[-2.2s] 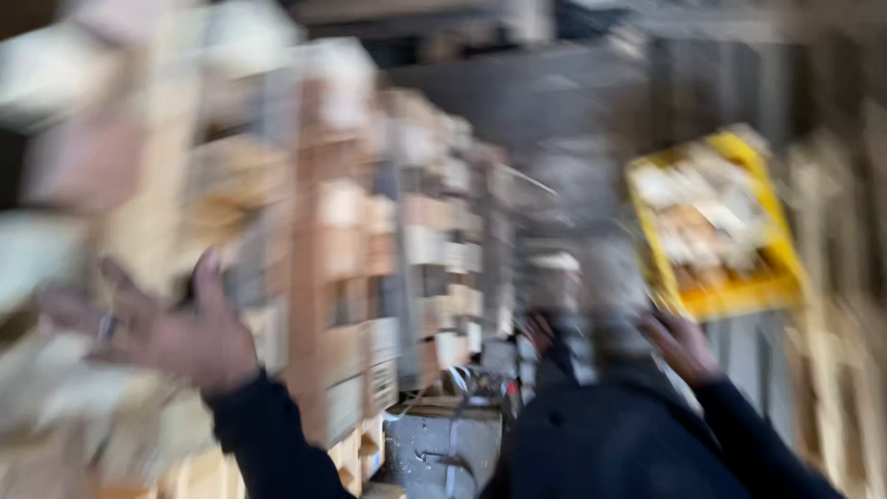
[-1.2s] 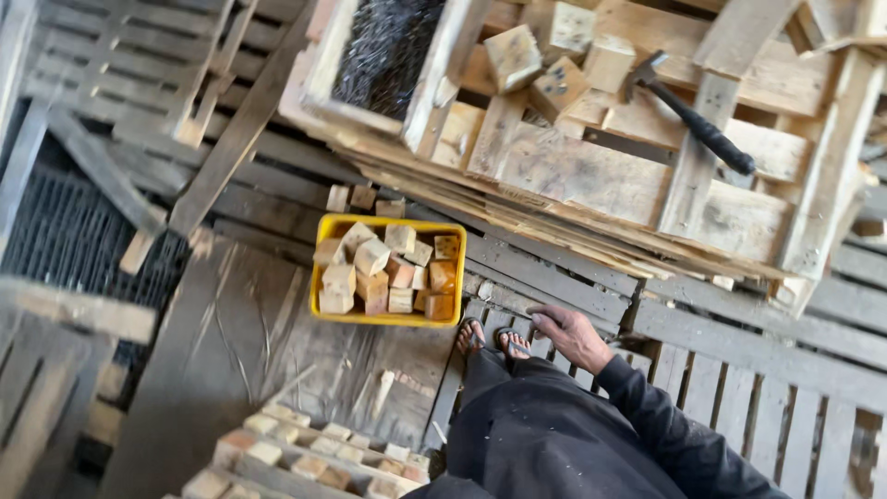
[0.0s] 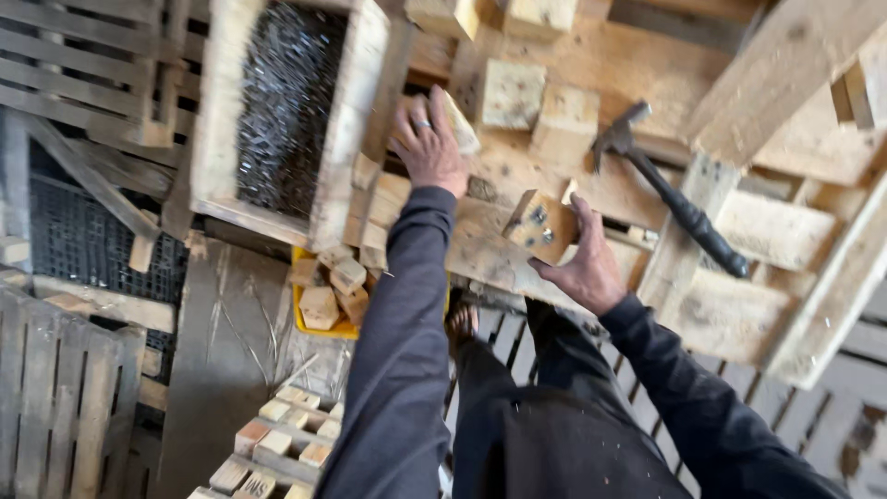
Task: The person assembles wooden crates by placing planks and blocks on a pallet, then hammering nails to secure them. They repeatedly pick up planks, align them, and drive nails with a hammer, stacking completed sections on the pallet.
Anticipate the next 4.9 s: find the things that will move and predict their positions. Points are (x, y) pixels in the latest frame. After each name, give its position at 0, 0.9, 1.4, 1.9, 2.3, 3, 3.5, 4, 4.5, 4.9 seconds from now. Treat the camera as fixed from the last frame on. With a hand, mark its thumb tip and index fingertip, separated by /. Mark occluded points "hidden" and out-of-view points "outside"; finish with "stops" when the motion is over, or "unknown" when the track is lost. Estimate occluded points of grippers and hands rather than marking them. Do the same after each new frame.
pale wooden block: (450, 125) (489, 238) (480, 229) (481, 231) (478, 236) (473, 250) (468, 250) (460, 250) (479, 248) (479, 248)
brown wooden block with nail heads: (541, 226) (538, 266) (523, 270) (538, 270) (538, 270) (538, 270) (538, 270) (500, 263) (518, 260) (587, 285)
light tan wooden block: (564, 125) (564, 125) (564, 125) (573, 133) (576, 287) (583, 298) (624, 292) (722, 362) (788, 367) (796, 372)
left hand: (464, 154)/(433, 86) (503, 235)/(490, 214) (521, 239)/(514, 230) (520, 233)/(513, 231) (525, 232)/(514, 233) (549, 235)/(536, 214) (538, 238)/(523, 231) (526, 227)/(514, 218) (523, 297)/(552, 241) (608, 340)/(631, 270)
right hand: (532, 263)/(577, 191) (535, 303)/(563, 251) (517, 313)/(536, 241) (567, 172)/(581, 107) (566, 313)/(595, 257) (555, 314)/(580, 262) (613, 320)/(628, 270) (699, 390)/(732, 336) (754, 369)/(775, 331) (855, 257)/outside

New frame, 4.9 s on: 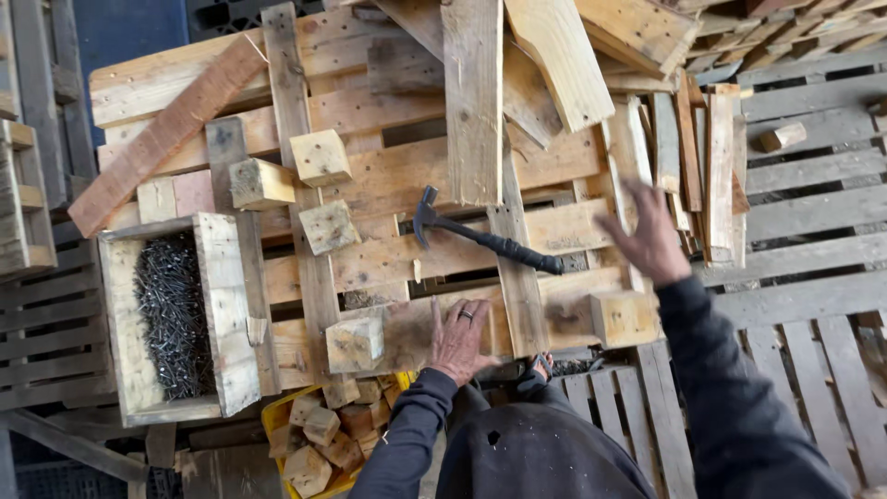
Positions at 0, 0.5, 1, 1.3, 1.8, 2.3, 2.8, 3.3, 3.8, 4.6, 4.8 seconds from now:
pale notched wooden plank: (557, 58) (557, 39) (621, 165) (554, 220) (485, 351) (474, 334) (472, 343) (465, 346) (449, 349) (436, 344) (468, 327)
brown wooden block with nail heads: (471, 328) (480, 320) (482, 314) (482, 341) hidden hidden hidden hidden hidden hidden hidden
left hand: (501, 366)/(486, 301) (501, 297)/(488, 293) (516, 292)/(489, 266) (490, 264)/(466, 225) (430, 372)/(442, 353) (515, 382)/(492, 371) (578, 369)/(585, 314) (606, 367)/(614, 310) (602, 371)/(614, 317) (613, 372)/(618, 313) (624, 375)/(627, 316)
right hand: (597, 219)/(625, 175) (568, 85)/(589, 71) (632, 303)/(644, 295) (617, 399)/(631, 380) (634, 356)/(645, 305) (633, 370)/(672, 312) (602, 348)/(613, 295) (601, 353)/(610, 303) (597, 350)/(610, 307) (619, 354)/(627, 296) (626, 354)/(651, 308)

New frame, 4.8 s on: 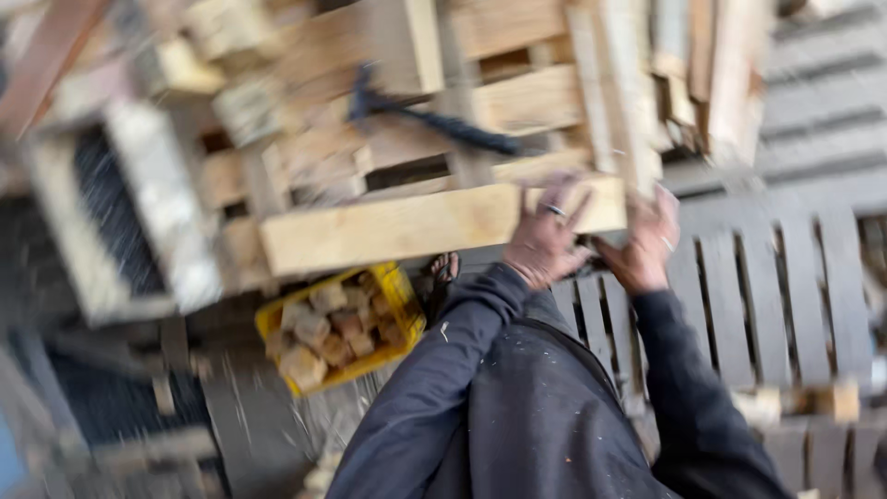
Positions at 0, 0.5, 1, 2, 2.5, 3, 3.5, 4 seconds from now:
pale notched wooden plank: (443, 226) (491, 181) stops
handful of steel nails: hidden hidden hidden hidden (149, 261) (149, 264) (128, 245) (166, 262)
left hand: (585, 257)/(589, 192) (284, 274)/(274, 262) (107, 276)/(96, 271) (105, 234)/(153, 226) (108, 250)/(120, 244) (108, 252)/(122, 250) (69, 245)/(121, 235) (115, 265)/(147, 259)
right hand: (594, 240)/(623, 188) (392, 278)/(383, 271) (165, 258)/(153, 249) (161, 250)/(166, 246) (195, 247)/(189, 236) (165, 246)/(173, 234) (136, 254)/(135, 248) (185, 170)/(185, 166)

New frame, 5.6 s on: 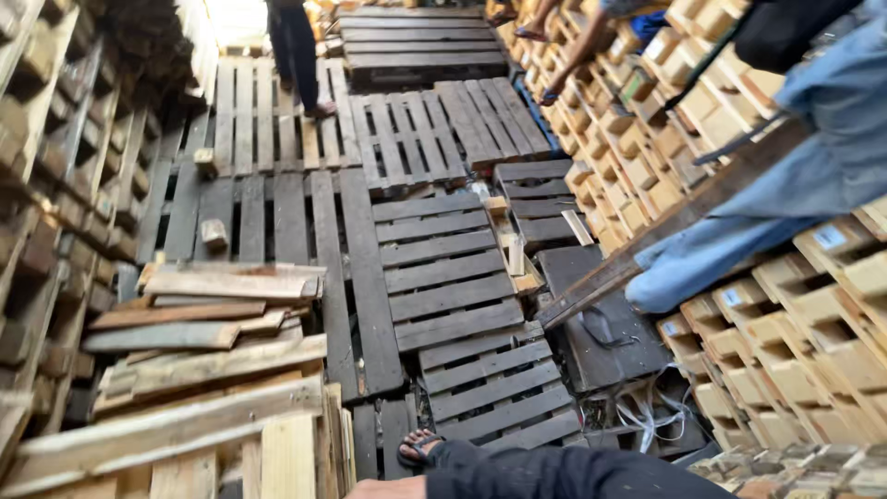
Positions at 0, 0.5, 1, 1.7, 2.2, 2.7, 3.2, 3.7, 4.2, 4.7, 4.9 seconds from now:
claw hammer with black grip: hidden (349, 474) (362, 443) (376, 409) (370, 379) (380, 380) (369, 420) (373, 286) (391, 306) (418, 293) (342, 391)
handful of steel nails: hidden hidden hidden (275, 434) (282, 421) (272, 435) (262, 449) (251, 464) (246, 457) stops

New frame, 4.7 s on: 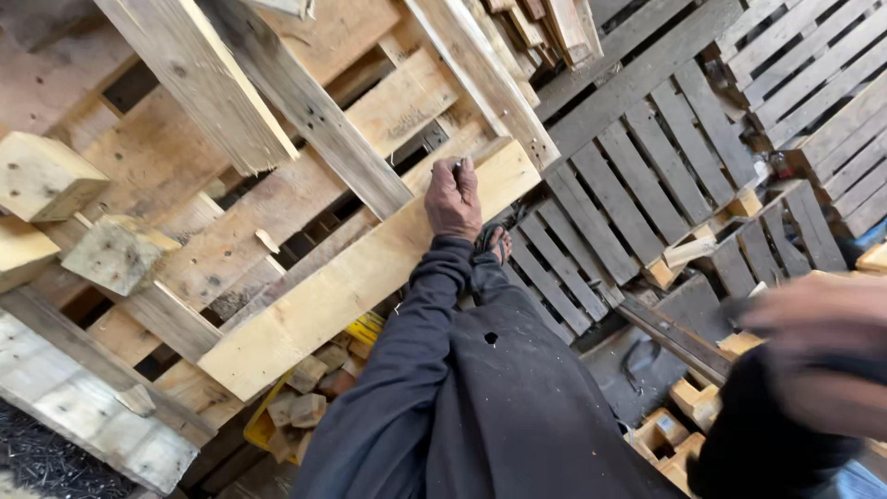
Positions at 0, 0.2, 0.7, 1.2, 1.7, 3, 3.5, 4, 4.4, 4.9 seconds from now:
claw hammer with black grip: (848, 363) (569, 239) (672, 223) (564, 222) (555, 228) (548, 229) (551, 216) (554, 213) (730, 290) (770, 327)
handful of steel nails: (456, 168) (454, 167) (462, 165) (450, 165) (474, 169) (482, 173) (428, 148) stops
left hand: (469, 162)/(462, 168) (465, 161)/(460, 165) (471, 159)/(465, 161) (473, 158)/(466, 158) (489, 167)/(481, 158) (498, 171)/(493, 163) (433, 140)/(430, 137) (428, 138)/(419, 127) (430, 135)/(423, 135) (437, 138)/(432, 134)
right hand: (798, 323)/(766, 321) (577, 273)/(582, 284) (616, 264)/(610, 269) (561, 269)/(561, 283) (554, 278)/(556, 290) (545, 275)/(553, 284) (558, 253)/(567, 266) (571, 241)/(572, 250) (605, 231)/(599, 233) (686, 264)/(657, 255)

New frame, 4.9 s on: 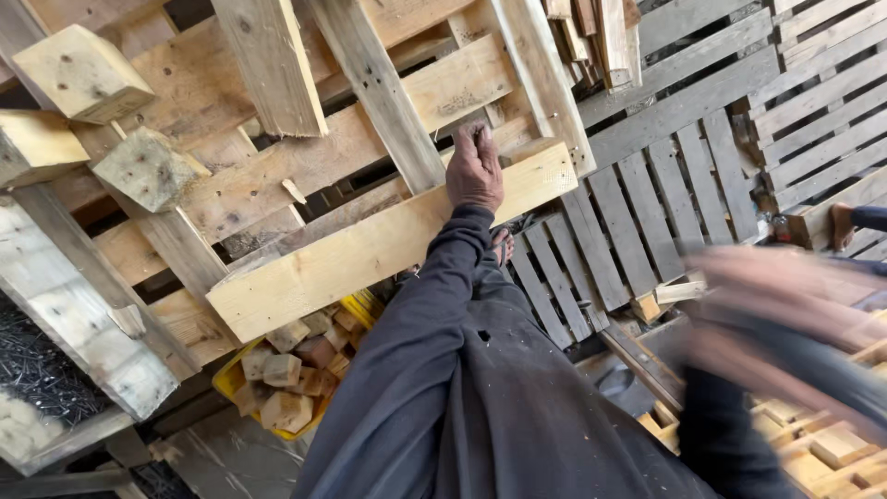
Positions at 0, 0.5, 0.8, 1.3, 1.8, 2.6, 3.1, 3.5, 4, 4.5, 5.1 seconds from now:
claw hammer with black grip: (797, 360) (597, 227) (555, 236) (475, 172) (423, 142) (373, 186) stops
pale notched wooden plank: (392, 241) (392, 241) (392, 241) (392, 241) (396, 228) (410, 229) (411, 224) (413, 227) (417, 231) (409, 230) (411, 226)
handful of steel nails: (477, 136) (479, 130) hidden hidden hidden hidden hidden hidden hidden hidden (331, 247)
left hand: (485, 131)/(480, 127) (488, 124)/(484, 115) (441, 98)/(447, 112) (333, 262)/(347, 259) (373, 273)/(309, 217) (395, 287)/(339, 217) (394, 267)/(343, 207) (404, 274)/(350, 210) (400, 275)/(350, 215) (402, 274)/(347, 215) (341, 244)/(339, 235)
right hand: (715, 294)/(685, 281) (577, 265)/(571, 267) (552, 271)/(547, 281) (511, 208)/(524, 177) (473, 162)/(479, 160) (416, 246)/(409, 197) (410, 249)/(392, 193) (409, 257)/(395, 187) (416, 244)/(406, 190) (409, 252)/(401, 193) (483, 271)/(478, 255)

